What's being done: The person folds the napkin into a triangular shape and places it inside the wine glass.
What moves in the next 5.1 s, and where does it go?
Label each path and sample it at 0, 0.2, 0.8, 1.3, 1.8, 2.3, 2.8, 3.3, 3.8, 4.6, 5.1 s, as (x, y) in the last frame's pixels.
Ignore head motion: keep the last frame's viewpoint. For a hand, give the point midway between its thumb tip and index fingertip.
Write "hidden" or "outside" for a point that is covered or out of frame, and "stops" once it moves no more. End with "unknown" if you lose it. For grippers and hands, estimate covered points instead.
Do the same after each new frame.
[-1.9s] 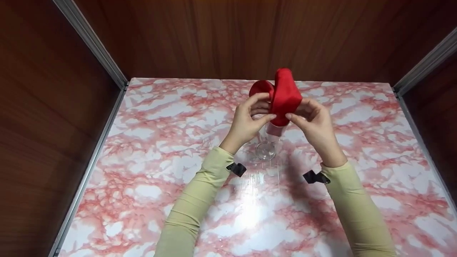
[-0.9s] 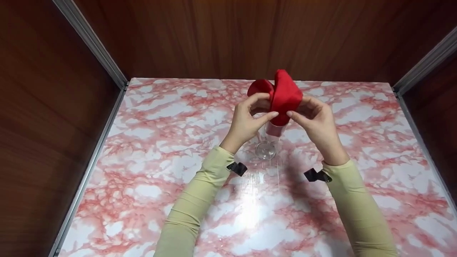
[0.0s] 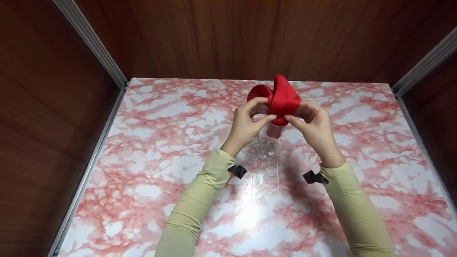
red satin napkin: (280, 101) (280, 101) (279, 103) (277, 96) (279, 95) (279, 93) (281, 91) (281, 92) (280, 92) (278, 98) (276, 115)
clear wine glass: (273, 135) (273, 135) (272, 135) (271, 128) (271, 126) (271, 126) (271, 126) (271, 126) (271, 126) (271, 126) hidden
left hand: (276, 107) (276, 107) (276, 108) (272, 101) (273, 96) (272, 96) (273, 97) (273, 97) (273, 97) (267, 95) (269, 94)
right hand: (291, 110) (290, 110) (289, 113) (287, 106) (292, 98) (306, 81) (313, 72) (303, 79) (299, 79) (291, 98) (288, 120)

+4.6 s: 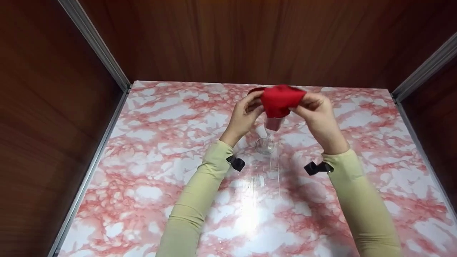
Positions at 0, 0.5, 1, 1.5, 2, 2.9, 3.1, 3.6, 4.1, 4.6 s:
red satin napkin: (279, 101) (277, 118) (278, 122) (275, 121) (275, 121) (276, 118) stops
left hand: (269, 98) (271, 97) (272, 97) (271, 93) (272, 94) (258, 102) (257, 106) (259, 113) (259, 121) (271, 103)
right hand: (292, 101) (289, 123) (289, 125) (291, 119) (289, 119) (283, 113) stops

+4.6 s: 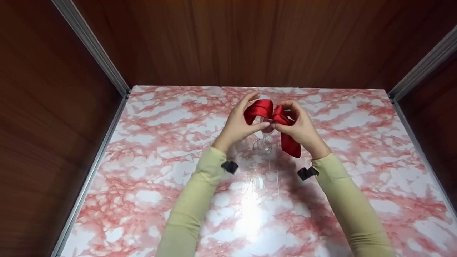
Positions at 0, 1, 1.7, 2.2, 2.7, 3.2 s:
left hand: (267, 105) (271, 107) (265, 105) (255, 107) (263, 112) (258, 112)
right hand: (279, 113) (279, 107) (286, 108) stops

